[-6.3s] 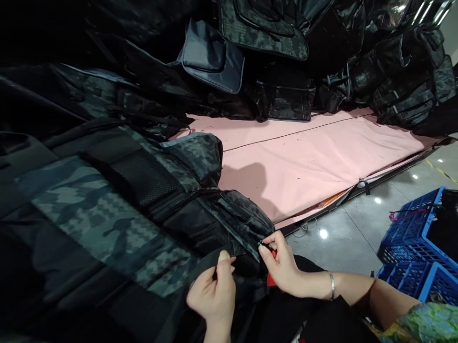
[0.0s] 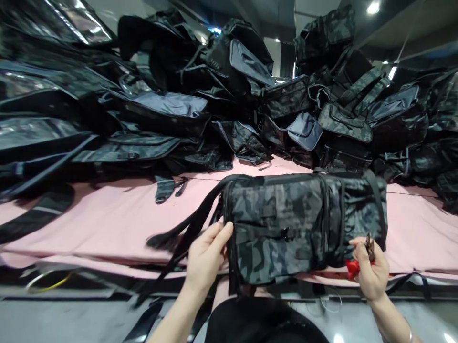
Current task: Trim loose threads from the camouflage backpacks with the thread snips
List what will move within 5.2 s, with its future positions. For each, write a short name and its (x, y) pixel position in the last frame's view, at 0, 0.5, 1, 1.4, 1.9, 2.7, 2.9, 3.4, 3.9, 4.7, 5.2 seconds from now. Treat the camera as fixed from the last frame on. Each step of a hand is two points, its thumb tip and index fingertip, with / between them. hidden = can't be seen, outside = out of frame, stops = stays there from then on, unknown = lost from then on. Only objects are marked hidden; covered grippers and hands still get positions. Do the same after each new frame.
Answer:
camouflage backpack: (304, 227) (255, 214) (259, 217) (258, 216) (257, 218) (259, 217) (259, 220) (257, 222) (258, 224) (260, 226) (262, 223)
red-handled thread snips: (364, 255) (323, 219) (280, 196) (280, 195) (278, 201) (280, 199) (280, 201) (276, 205) (278, 205) (283, 207) (288, 206)
left hand: (230, 229)/(220, 245) (192, 233)/(180, 253) unknown
right hand: (358, 247)/(350, 246) (318, 215)/(311, 215) (275, 196)/(274, 191) (276, 195)/(276, 190) (274, 204)/(275, 200) (275, 200)/(276, 195) (274, 205)/(275, 199) (274, 210)/(274, 204) (275, 211)/(276, 204) (278, 212)/(279, 206) (283, 211)/(282, 204)

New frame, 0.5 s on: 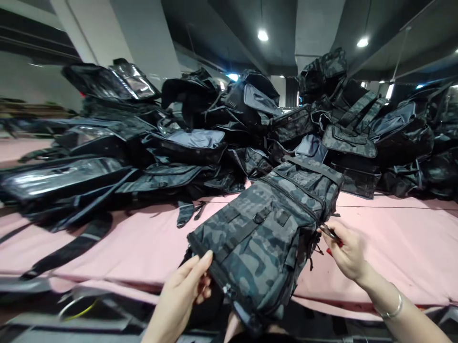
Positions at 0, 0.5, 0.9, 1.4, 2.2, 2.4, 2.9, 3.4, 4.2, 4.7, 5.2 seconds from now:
camouflage backpack: (268, 233) (272, 236) (271, 235) (271, 236) (272, 236) (273, 239) (271, 240) (272, 242) (274, 245) (276, 242) (276, 242)
red-handled thread snips: (331, 236) (289, 215) (289, 214) (288, 220) (290, 218) (290, 220) (287, 224) (288, 224) (292, 226) (297, 224) (291, 229)
right hand: (326, 233)/(319, 233) (285, 216)/(284, 211) (286, 215)/(286, 210) (285, 224)/(286, 220) (285, 220)/(286, 214) (285, 224)/(285, 219) (285, 229)/(285, 224) (286, 230)/(286, 224) (289, 231)/(289, 225) (292, 230)/(292, 223) (288, 234)/(289, 230)

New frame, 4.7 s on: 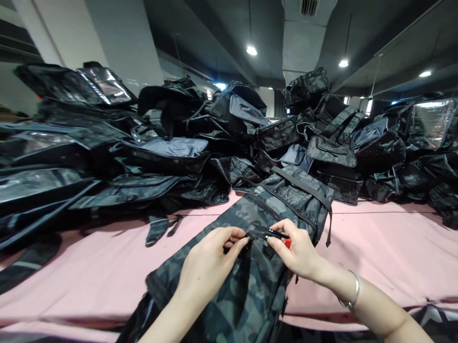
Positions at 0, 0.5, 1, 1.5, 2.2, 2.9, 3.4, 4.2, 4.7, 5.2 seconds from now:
camouflage backpack: (250, 255) (251, 255) (251, 256) (251, 255) (258, 241) (258, 241) (258, 241) (258, 241) (258, 241) (253, 246)
red-handled thread snips: (276, 235) (269, 241) (265, 237) (266, 242) (296, 227) (299, 227) (299, 234) (294, 244) (315, 245) (298, 278)
left hand: (246, 238)/(242, 239) (242, 236)/(240, 245) (241, 237)/(239, 246) (240, 237)/(239, 246) (247, 248)/(244, 268) (257, 260)/(266, 262) (254, 263)/(251, 261) (252, 268)/(248, 285) unknown
right hand: (270, 241)/(270, 234) (266, 246)/(267, 242) (263, 243)/(267, 244) (262, 248)/(265, 242) (289, 223)/(287, 222) (291, 227)/(290, 222) (291, 236)/(289, 231) (291, 248)/(291, 248) (308, 233)/(303, 235) (285, 270)/(291, 278)

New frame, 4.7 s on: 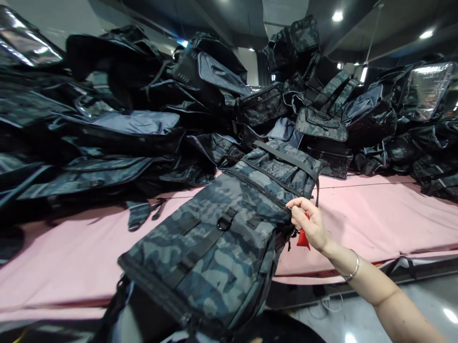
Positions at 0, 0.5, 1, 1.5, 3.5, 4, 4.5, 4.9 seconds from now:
camouflage backpack: (229, 229) (230, 228) (233, 226) (231, 228) (230, 215) (244, 263) (241, 266) (251, 261)
red-handled thread snips: (301, 221) (285, 252) (285, 255) (289, 255) (310, 234) (290, 239) (201, 226) (220, 236)
right hand: (293, 210)/(288, 212) (271, 247)/(278, 253) (274, 250)/(277, 254) (278, 258)/(280, 255) (313, 224)/(306, 225) (290, 226)/(285, 231) (193, 219)/(198, 226) (208, 220)/(211, 228)

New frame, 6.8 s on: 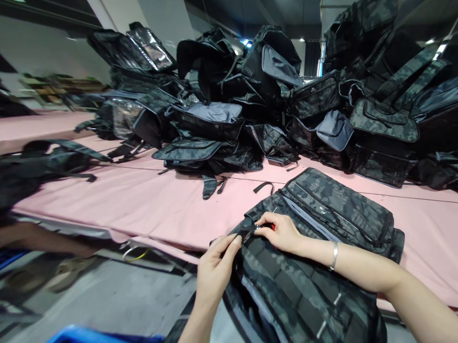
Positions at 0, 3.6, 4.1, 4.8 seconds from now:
camouflage backpack: (311, 259) (310, 244) (308, 243) (305, 244)
red-handled thread snips: (265, 227) (396, 332) (391, 312) (385, 321)
right hand: (256, 230)/(255, 230) outside/(371, 338) (387, 314)/(370, 298) (378, 334)/(374, 312)

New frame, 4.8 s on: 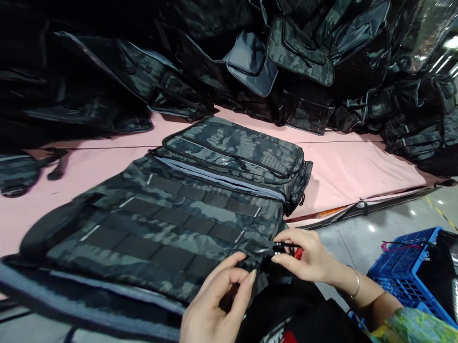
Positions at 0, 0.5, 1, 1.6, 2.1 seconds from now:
red-handled thread snips: (282, 249) (275, 254) (272, 254) (270, 259) (279, 246)
left hand: (249, 280)/(244, 289) (251, 281)/(249, 286) (255, 279)/(254, 283) (258, 277)/(257, 283) (249, 268)/(233, 260)
right hand: (274, 262)/(274, 246) (269, 265)/(269, 252) (265, 262)/(266, 251) (266, 258)/(265, 251) (271, 259)/(273, 247)

